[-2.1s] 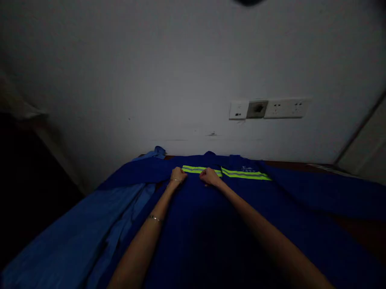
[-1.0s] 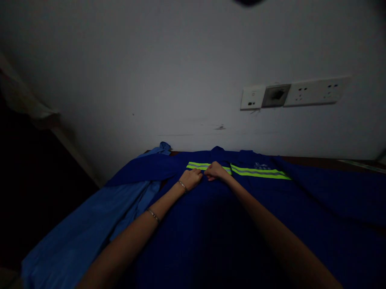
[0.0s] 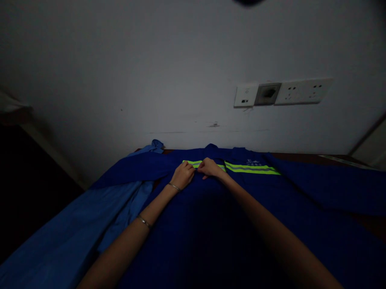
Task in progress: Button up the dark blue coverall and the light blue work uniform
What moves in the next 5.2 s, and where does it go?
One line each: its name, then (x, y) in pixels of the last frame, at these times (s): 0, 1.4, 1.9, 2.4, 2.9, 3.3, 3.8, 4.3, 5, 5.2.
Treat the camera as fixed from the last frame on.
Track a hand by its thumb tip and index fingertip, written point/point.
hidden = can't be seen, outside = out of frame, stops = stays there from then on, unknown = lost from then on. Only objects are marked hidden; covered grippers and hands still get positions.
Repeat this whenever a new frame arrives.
left hand: (195, 172)/(194, 174) (187, 166)/(192, 172) (184, 169)/(183, 172) (187, 165)/(185, 168) (184, 161)/(186, 164) (195, 171)/(197, 171) (195, 171)/(197, 172) (195, 172)/(198, 174) stops

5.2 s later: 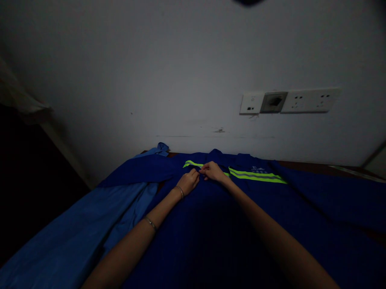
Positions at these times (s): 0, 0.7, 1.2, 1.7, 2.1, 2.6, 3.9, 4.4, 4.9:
left hand: (199, 178)/(201, 180) (199, 176)/(200, 179) (214, 188)/(213, 189) (223, 196)/(215, 203) (222, 196)/(215, 202) (233, 180)/(232, 189) (250, 183)/(244, 186) stops
right hand: (199, 172)/(201, 174) (201, 171)/(202, 173) (206, 161)/(205, 164) (247, 159)/(245, 161) (273, 186)/(269, 185) (266, 187)/(265, 186) (266, 187)/(265, 185) (266, 187)/(270, 189) (268, 186)/(272, 189)

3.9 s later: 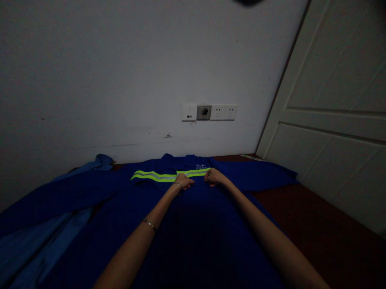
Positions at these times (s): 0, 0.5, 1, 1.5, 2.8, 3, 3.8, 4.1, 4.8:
left hand: (195, 181)/(189, 186) (194, 182)/(190, 186) (193, 182)/(189, 185) (196, 172)/(192, 177) (194, 167)/(193, 172) (197, 169)/(198, 174) (203, 178)/(206, 180) (203, 179)/(205, 181) (203, 181)/(204, 183)
right hand: (205, 181)/(205, 180) (206, 181)/(208, 183) (207, 180)/(209, 182) (206, 180)/(207, 180) (203, 177)/(204, 179) (204, 175)/(205, 177) (204, 174)/(204, 176) (205, 174)/(205, 177) (206, 171)/(206, 173)

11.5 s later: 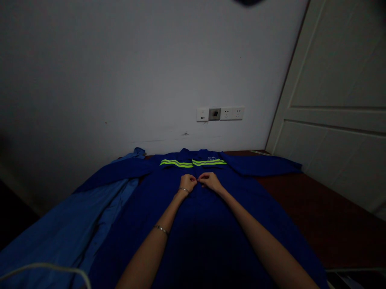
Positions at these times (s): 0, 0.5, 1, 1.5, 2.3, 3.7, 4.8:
dark blue coverall with reflective stripes: (196, 202) (196, 203) (195, 198) (195, 194) (193, 197) (196, 202) (195, 201)
left hand: (195, 181)/(197, 181) (187, 175)/(187, 173) (193, 178)/(189, 171) unknown
right hand: (199, 181)/(198, 180) (202, 176)/(201, 175) (199, 177)/(198, 171) (199, 173)/(198, 168) (204, 190)/(198, 191) (199, 193)/(201, 189) (199, 189)/(200, 187)

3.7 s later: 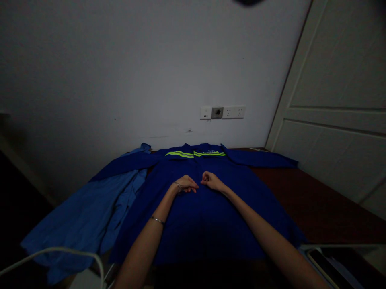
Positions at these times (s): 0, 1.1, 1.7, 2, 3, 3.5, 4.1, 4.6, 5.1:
left hand: (199, 188)/(196, 190) (200, 184)/(195, 187) (197, 183)/(195, 185) (194, 181)/(195, 180) (196, 181)/(198, 182) stops

